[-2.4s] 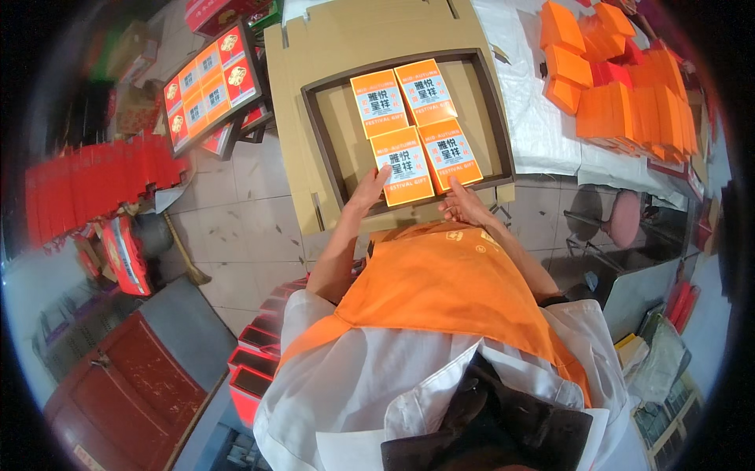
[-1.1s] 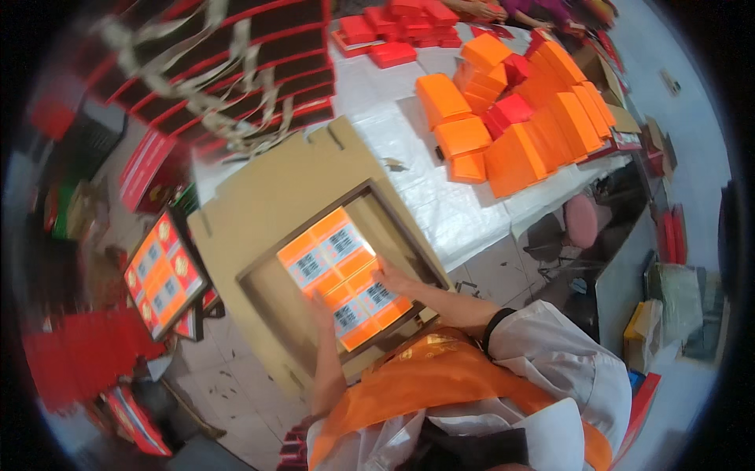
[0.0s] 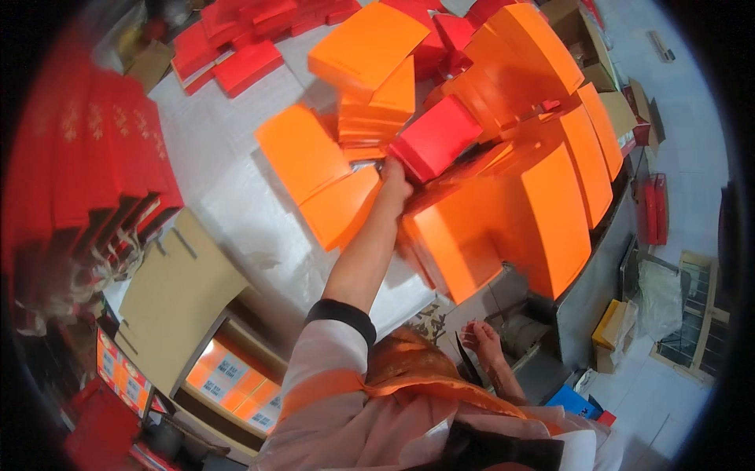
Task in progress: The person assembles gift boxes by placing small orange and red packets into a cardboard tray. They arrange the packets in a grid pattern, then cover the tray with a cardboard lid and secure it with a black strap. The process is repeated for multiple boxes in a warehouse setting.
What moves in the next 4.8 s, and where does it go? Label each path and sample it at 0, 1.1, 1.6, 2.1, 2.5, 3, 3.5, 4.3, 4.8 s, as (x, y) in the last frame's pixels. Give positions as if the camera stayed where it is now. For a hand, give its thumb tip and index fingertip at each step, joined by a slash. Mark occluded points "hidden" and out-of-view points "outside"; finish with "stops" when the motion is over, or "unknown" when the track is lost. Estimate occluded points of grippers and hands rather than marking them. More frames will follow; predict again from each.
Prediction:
red packet with gold emblem: (438, 135) (442, 125) (445, 127) (445, 126) (444, 126) (445, 126) (450, 125) (438, 129) (271, 389)
red packet with gold emblem: hidden hidden hidden hidden hidden hidden hidden (396, 163) (250, 361)
red packet with gold emblem: hidden hidden hidden hidden hidden hidden hidden (383, 171) (238, 376)
left hand: (391, 148)/(396, 146) (419, 155)/(408, 141) (423, 158)/(410, 148) (409, 141)/(400, 144) (406, 143)/(391, 147) (420, 156)/(398, 151) (420, 154)/(415, 153) (390, 171)/(386, 158) (244, 376)/(238, 332)
right hand: (478, 324)/(470, 326) (470, 322)/(462, 322) (469, 322)/(462, 322) (467, 322)/(459, 325) (464, 323)/(457, 325) (462, 323)/(456, 324) (464, 323)/(456, 325) (463, 320)/(455, 321) (370, 386)/(291, 387)

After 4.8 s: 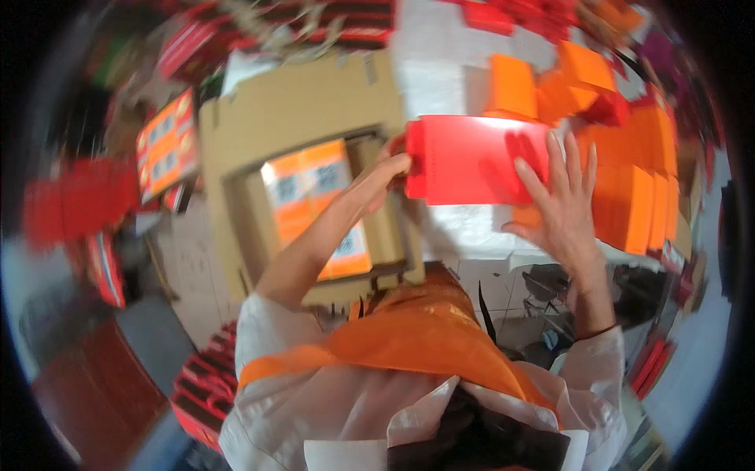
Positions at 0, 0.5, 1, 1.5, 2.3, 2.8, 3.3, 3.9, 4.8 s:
red packet with gold emblem: (484, 159) (346, 202) (360, 201) (358, 216) (384, 183) (370, 169) (351, 170) stops
red packet with gold emblem: (416, 159) (286, 259) (277, 257) (277, 258) (276, 259) (271, 259) (271, 263) (281, 258) (385, 256)
red packet with gold emblem: (401, 159) hidden hidden hidden hidden hidden (292, 265) (270, 260) (289, 260)
left hand: (411, 160)/(420, 136) (270, 261)/(280, 241) (264, 271)/(277, 255) (269, 274)/(280, 259) (270, 274)/(282, 259) (267, 274)/(280, 258) (270, 259)/(284, 239) (288, 246)/(298, 226) (299, 274)/(297, 237)
right hand: (518, 227)/(516, 160) (389, 203)/(365, 199) (380, 208)/(384, 198) (327, 236)/(328, 229) (380, 214)/(389, 178) (364, 189)/(374, 163) (324, 272)/(293, 238) (345, 230)/(327, 230) (414, 259)/(425, 245)

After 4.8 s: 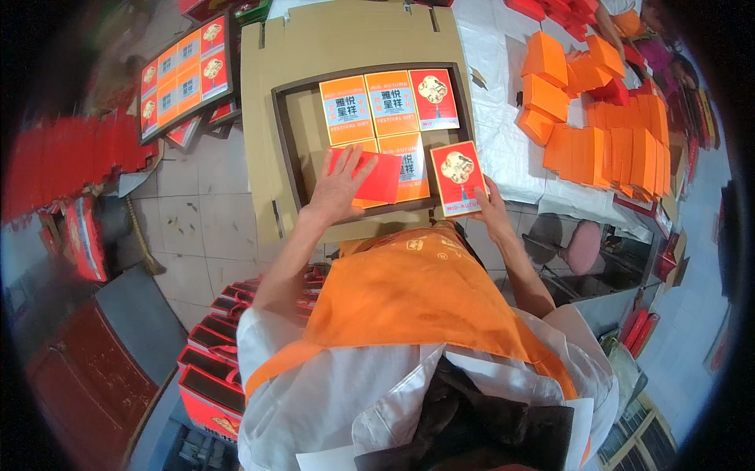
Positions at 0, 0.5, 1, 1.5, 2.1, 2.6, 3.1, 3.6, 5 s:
red packet with gold emblem: (459, 178) (446, 156) stops
red packet with gold emblem: (366, 175) (353, 159) (312, 156) (303, 121) (398, 137) (360, 188) (329, 138) (304, 126) (303, 114)
left hand: (362, 200)/(372, 154) (353, 191)/(329, 144) (329, 167)/(284, 150) (330, 136)/(295, 109) (372, 184)/(344, 149) (352, 190)/(349, 156) (332, 149)/(300, 142) (303, 128)/(278, 119) (298, 155)/(274, 135)
right hand: (478, 186)/(480, 177) (451, 180)/(462, 158) (445, 190)/(444, 171) (445, 189)/(447, 167) (414, 145)/(418, 107) (393, 168)/(386, 124) (362, 165)/(357, 159) (462, 130)/(471, 115) (473, 90)/(478, 76)

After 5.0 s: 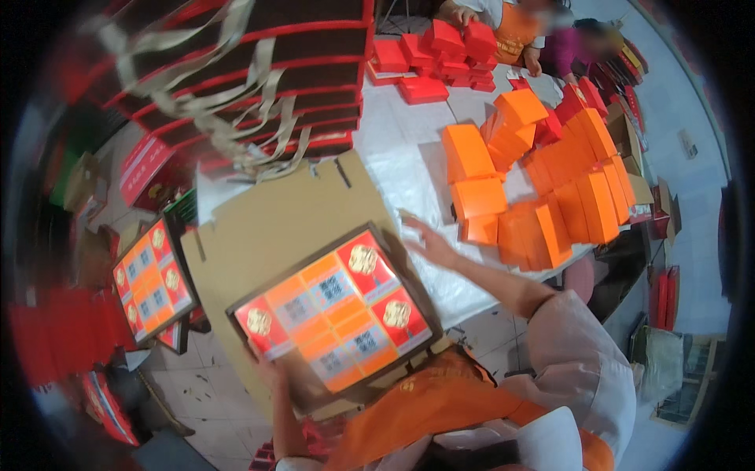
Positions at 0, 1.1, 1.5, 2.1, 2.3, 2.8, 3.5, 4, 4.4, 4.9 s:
brown-rimmed cardboard tray: (335, 318) (329, 330) (332, 320) (332, 320) (332, 320) (332, 320) (333, 320) (332, 312) (335, 318) (268, 320)
orange packet with blue label: (334, 364) (334, 364) (334, 364) (334, 364) (334, 364) (334, 364) (332, 357) (330, 349) (338, 354) (283, 363)
orange packet with blue label: (368, 344) (368, 344) (368, 344) (368, 344) (368, 344) (368, 344) (367, 340) (366, 330) (373, 334) (309, 344)
orange packet with blue label: (296, 307) (296, 307) (296, 307) (296, 307) (296, 307) (296, 307) (297, 307) (295, 296) (301, 302) (229, 309)
orange packet with blue label: (330, 286) (330, 286) (330, 286) (330, 286) (330, 286) (330, 286) (332, 285) (330, 274) (334, 279) (259, 282)
red packet with gold emblem: (367, 266) (367, 266) (367, 266) (367, 266) (367, 266) (367, 266) (367, 263) (366, 255) (369, 257) (294, 251)
red packet with gold emblem: (401, 320) (401, 320) (401, 320) (401, 320) (401, 320) (401, 320) (401, 321) (400, 311) (404, 313) (328, 323)
red packet with gold emblem: (263, 327) (263, 327) (263, 327) (263, 327) (263, 327) (263, 327) (264, 322) (262, 314) (268, 321) (216, 326)
red packet with gold emblem: hidden (482, 29) (448, 182) (316, 375) (296, 364) (302, 351) (299, 367) (296, 362) (306, 370) (255, 381)
left hand: (275, 352)/(249, 340) (270, 367)/(245, 349) (289, 352)/(259, 340) (314, 402)/(283, 395) (291, 387)/(269, 382) (290, 376)/(276, 372) (285, 380)/(282, 377) (287, 384)/(275, 389) (288, 385)/(286, 380) (248, 397)/(238, 388)
right hand: (405, 245)/(406, 222) (499, 30)/(488, 37) (484, 191)/(445, 185) (408, 338)/(389, 343) (408, 342)/(394, 345) (420, 340)/(411, 339) (425, 301)/(418, 301) (439, 290)/(435, 284) (424, 302)/(423, 291) (357, 304)/(358, 291)

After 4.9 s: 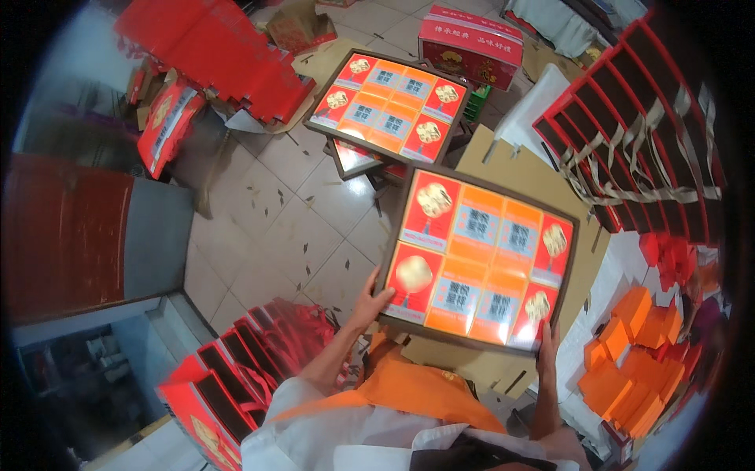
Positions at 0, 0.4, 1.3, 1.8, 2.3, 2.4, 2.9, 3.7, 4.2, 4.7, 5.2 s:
brown-rimmed cardboard tray: (481, 259) (398, 95) (372, 95) stops
orange packet with blue label: (455, 298) (397, 125) (384, 111) stops
orange packet with blue label: (497, 310) (442, 102) (409, 88) stops
orange packet with blue label: (478, 221) (358, 66) (346, 84) stops
orange packet with blue label: (519, 235) (401, 46) (372, 65) stops
red packet with gold emblem: (553, 248) (439, 30) (427, 67) stops
red packet with gold emblem: (534, 316) (477, 81) (358, 133) stops
red packet with gold emblem: (431, 210) (319, 93) (390, 47) stops
red packet with gold emblem: (412, 283) (353, 151) (320, 106) stops
foldable cardboard tray sheet: (513, 241) (513, 241) (491, 268) (498, 295) (500, 292) (497, 288) (500, 296) (491, 306) (483, 311) (476, 318) (493, 307)
left hand: (391, 288)/(377, 268) (345, 166)/(329, 161) (411, 255)/(396, 240) (395, 278)/(397, 265) (448, 301)/(434, 283) (448, 298)/(434, 283) (455, 310)/(452, 297) (406, 355)/(431, 347) (385, 351)/(417, 344) (389, 366)/(414, 363) (439, 372)/(440, 369)
right hand: (547, 321)/(546, 312) (526, 99)/(522, 92) (541, 343)/(546, 341) (545, 373)/(546, 370) (550, 363)/(542, 352) (542, 355)/(540, 345) (536, 350)/(554, 340) (529, 389)/(527, 375) (529, 397)/(525, 383) (530, 393)/(528, 382) (523, 379)/(521, 374)

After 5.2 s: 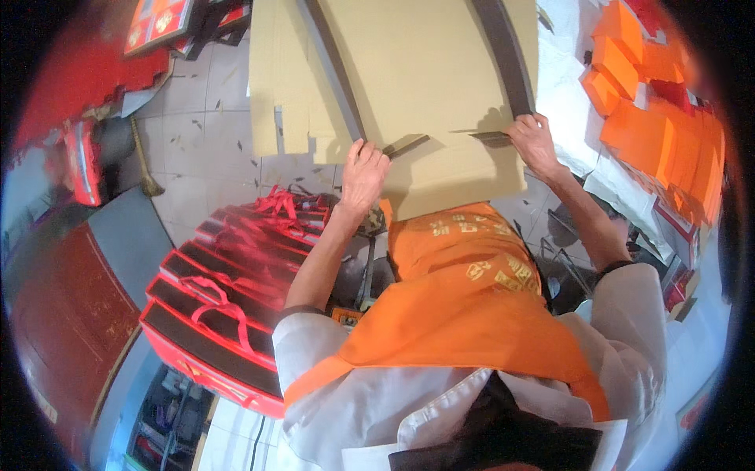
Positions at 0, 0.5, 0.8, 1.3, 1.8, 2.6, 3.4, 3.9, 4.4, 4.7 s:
foldable cardboard tray sheet: (422, 65) (407, 58) (407, 53) (413, 49) (400, 43) (409, 50) (401, 21) (428, 43) (431, 62) (439, 53)
left hand: (384, 165)/(383, 160) (455, 142)/(479, 130) (446, 143)/(480, 136) (449, 140)/(482, 134) (467, 139)/(472, 133) (420, 160)/(417, 144) (393, 169)/(381, 154) outside outside outside
right hand: (517, 139)/(510, 131) (501, 136)/(500, 134) (497, 142)/(497, 131) (500, 176)/(498, 162) (497, 157)/(483, 133) (487, 150)/(480, 135) (509, 138)/(500, 125) outside outside/(494, 7) outside/(502, 1)

